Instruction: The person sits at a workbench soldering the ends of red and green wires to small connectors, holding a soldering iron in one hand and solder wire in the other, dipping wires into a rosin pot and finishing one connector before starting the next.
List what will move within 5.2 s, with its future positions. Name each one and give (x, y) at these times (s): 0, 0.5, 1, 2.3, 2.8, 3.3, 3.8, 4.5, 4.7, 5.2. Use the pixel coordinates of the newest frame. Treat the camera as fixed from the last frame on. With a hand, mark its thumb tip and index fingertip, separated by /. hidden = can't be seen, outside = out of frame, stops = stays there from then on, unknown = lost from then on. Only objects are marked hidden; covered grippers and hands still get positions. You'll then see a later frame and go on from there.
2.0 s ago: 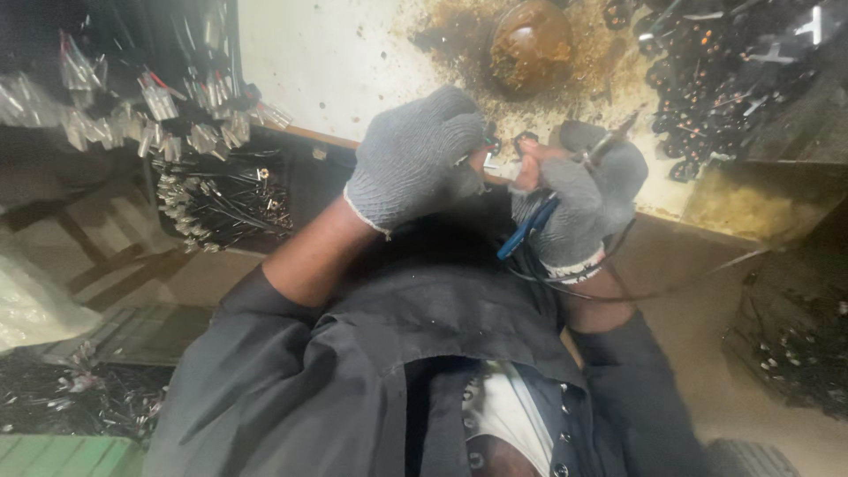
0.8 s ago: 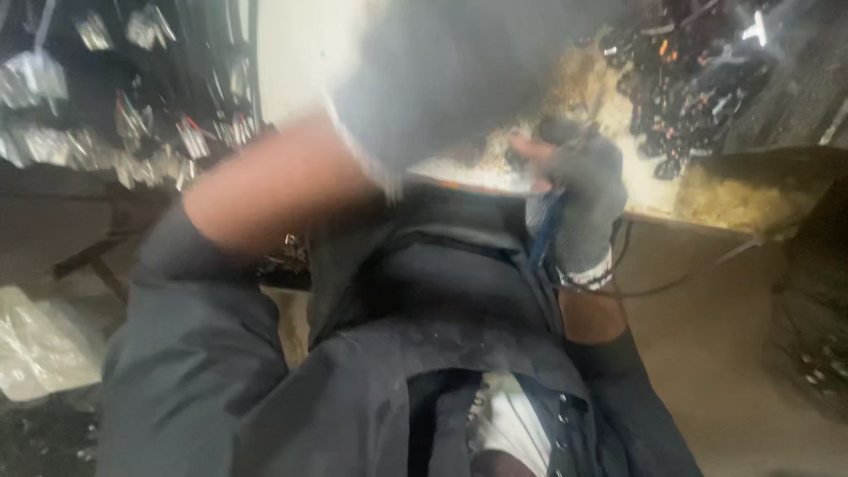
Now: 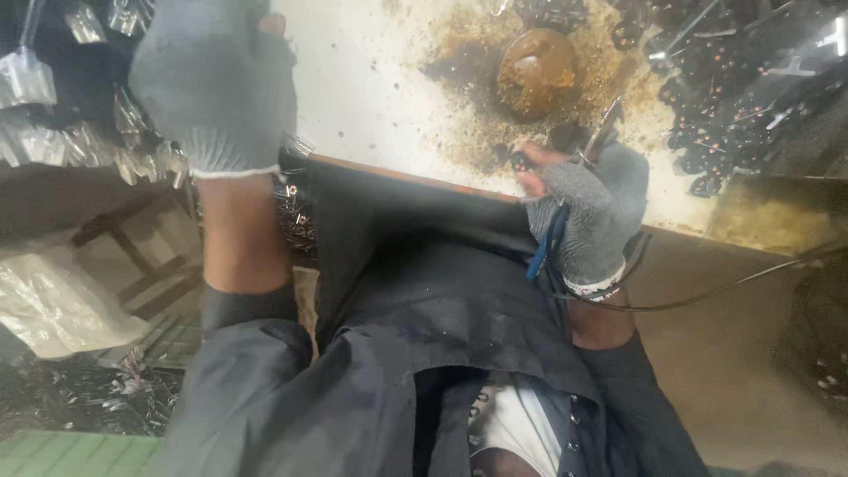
blue-handled soldering iron: (571, 193) (565, 200) (567, 202) (616, 252) (609, 203) (608, 206) (628, 214) (601, 185) (603, 182) (586, 180)
black cable with red and green wires: hidden hidden hidden (491, 215) (497, 191) (495, 194) (459, 197) (479, 78) stops
left hand: (265, 46)/(249, 29) (280, 26)/(274, 52) (277, 53)/(277, 50) (498, 234)/(509, 203) (505, 200)/(493, 178) (507, 203)/(492, 188) (486, 183)/(473, 181) (499, 82)/(483, 57) (497, 81)/(477, 62) (501, 79)/(468, 71)
right hand: (520, 166)/(545, 167) (517, 172)/(543, 167) (511, 172)/(537, 153) (515, 240)/(530, 233) (522, 202)/(537, 195) (523, 205)/(536, 200) (548, 190)/(559, 194) (536, 171)/(542, 167) (537, 167)/(548, 150) (523, 166)/(544, 145)

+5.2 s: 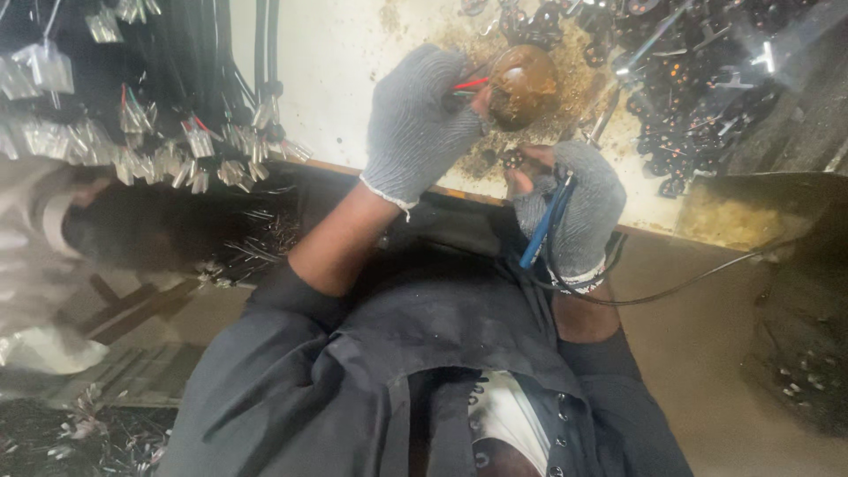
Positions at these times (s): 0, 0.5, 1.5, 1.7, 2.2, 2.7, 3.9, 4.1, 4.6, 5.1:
blue-handled soldering iron: (568, 180) (565, 184) (561, 219) (560, 233) (550, 237) (539, 239) (537, 237) (551, 237) (594, 190) (599, 172)
black cable with red and green wires: (468, 87) (469, 89) (496, 176) (498, 178) (499, 170) (500, 170) (502, 169) (503, 170) stops
left hand: (490, 90)/(461, 82) (486, 90)/(458, 86) (487, 175)/(490, 163) (488, 175)/(492, 164) (489, 171)/(491, 160) (490, 172)/(493, 158) (492, 167)/(493, 159) (491, 166)/(493, 160) (492, 174)/(493, 161) (503, 180)/(494, 165)
right hand: (511, 169)/(530, 149) (506, 173)/(530, 152) (525, 220)/(548, 188) (532, 229)/(547, 209) (527, 228)/(536, 212) (518, 232)/(526, 215) (520, 225)/(522, 217) (531, 229)/(543, 214) (544, 194)/(535, 180) (517, 178)/(528, 169)

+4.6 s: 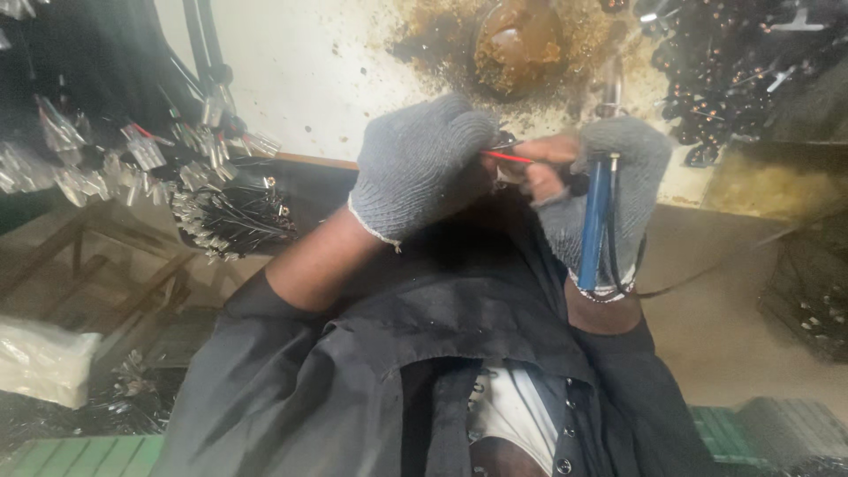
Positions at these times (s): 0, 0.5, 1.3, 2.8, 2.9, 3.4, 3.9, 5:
blue-handled soldering iron: (603, 166) (608, 151) (603, 178) (594, 206) (600, 203) (618, 165) (608, 170) (601, 181)
black cable with red and green wires: (498, 155) (502, 154) (483, 189) (486, 198) (485, 188) (444, 55) (445, 54) (433, 191)
small round black connector: (505, 139) (503, 140) (510, 155) (499, 148) (478, 133) outside outside (481, 157)
left hand: (484, 155)/(483, 140) (496, 161)/(485, 146) (504, 199)/(488, 187) (500, 206)/(472, 195) (491, 181)/(458, 177) (465, 64)/(447, 63) (475, 55)/(453, 60) (457, 214)/(444, 199)
right hand: (545, 173)/(535, 156) (512, 160)/(524, 149) (532, 177)/(524, 172) (509, 194)/(524, 189) (513, 188)/(529, 186) (533, 148)/(545, 149) (531, 147)/(538, 143) (514, 180)/(540, 146)

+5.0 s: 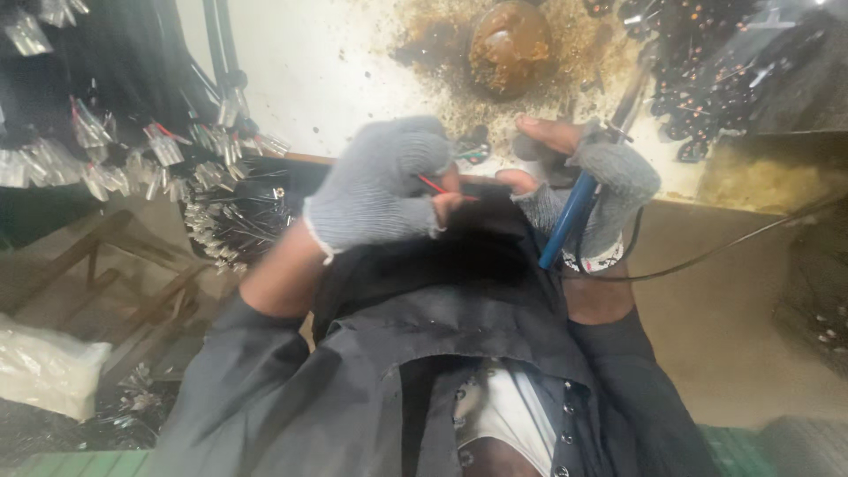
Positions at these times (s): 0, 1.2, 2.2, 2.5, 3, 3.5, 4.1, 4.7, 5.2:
blue-handled soldering iron: (591, 171) (560, 184) (546, 181) (537, 221) (527, 217) (530, 221) (527, 222) (540, 222) (585, 188)
black cable with red and green wires: (432, 184) (462, 155) (482, 150) (483, 148) hidden hidden hidden hidden hidden
small round black connector: (477, 151) (489, 146) stops
left hand: (454, 206)/(443, 192) (472, 162)/(461, 158) (487, 153)/(469, 153) (486, 152)/(472, 146) stops
right hand: (508, 173)/(532, 139) (494, 159)/(511, 139) (484, 169)/(510, 145) (505, 218)/(520, 193) (505, 214)/(511, 202) (509, 212)/(513, 197) (509, 214)/(514, 200) (514, 213)/(523, 197) (542, 180)/(542, 192)

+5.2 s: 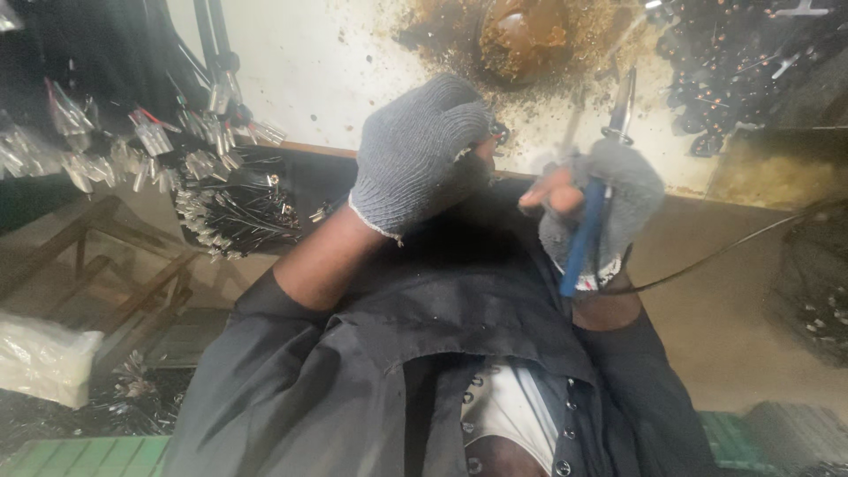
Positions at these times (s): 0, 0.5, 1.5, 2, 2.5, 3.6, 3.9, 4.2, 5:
blue-handled soldering iron: (598, 183) (580, 153) (653, 143) (652, 151) (735, 65) (603, 176) (600, 184) (624, 145) (578, 148)
small round black connector: hidden hidden hidden hidden hidden (506, 165) (494, 153) (498, 136) (507, 128)
right hand: (555, 175)/(551, 186) (512, 154)/(514, 136) (561, 152)/(572, 131) (567, 155)/(579, 131) (701, 80)/(747, 39) (518, 184)/(526, 176) (526, 185)/(527, 174) (553, 141)/(574, 114) (502, 138)/(537, 131)

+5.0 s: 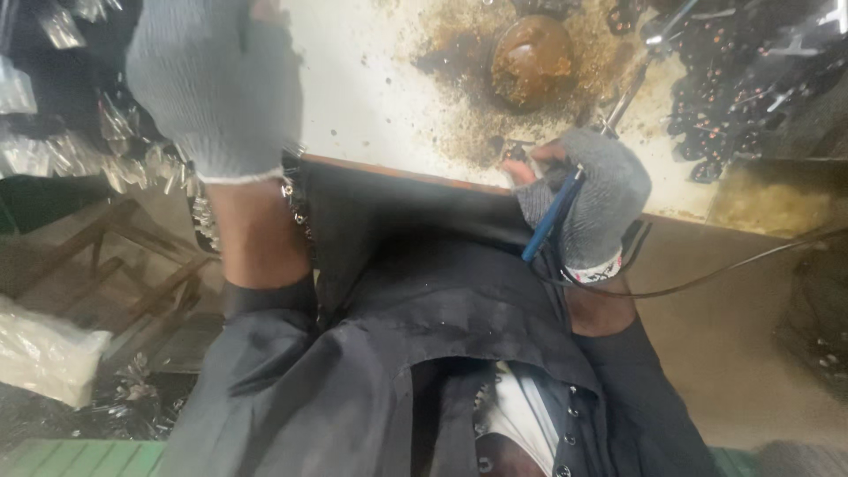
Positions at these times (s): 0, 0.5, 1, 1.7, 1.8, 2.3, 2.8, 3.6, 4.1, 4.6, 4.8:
blue-handled soldering iron: (580, 172) (577, 170) (594, 191) (597, 190) (629, 187) (620, 197) (635, 185) (614, 183) (617, 186) (615, 191) (635, 188)
black cable with red and green wires: hidden hidden hidden (509, 196) (512, 185) (501, 181) (500, 171) (502, 178) (505, 186) (499, 193) (493, 168)
left hand: (253, 15)/(258, 9) outside (309, 106)/(321, 106) (507, 224)/(508, 164) (514, 211)/(512, 174) (501, 196)/(499, 209) (499, 186)/(499, 182) (491, 196)/(499, 156) (514, 205)/(498, 174) (510, 205)/(495, 184) (497, 164)/(490, 156)
right hand: (509, 160)/(541, 155) (515, 155)/(539, 147) (509, 173)/(543, 155) (517, 197)/(526, 188) (524, 189)/(539, 182) (538, 199)/(539, 191) (545, 192)/(540, 169) (523, 193)/(539, 188) (529, 203)/(544, 191) (525, 203)/(541, 198) (534, 182)/(547, 185)

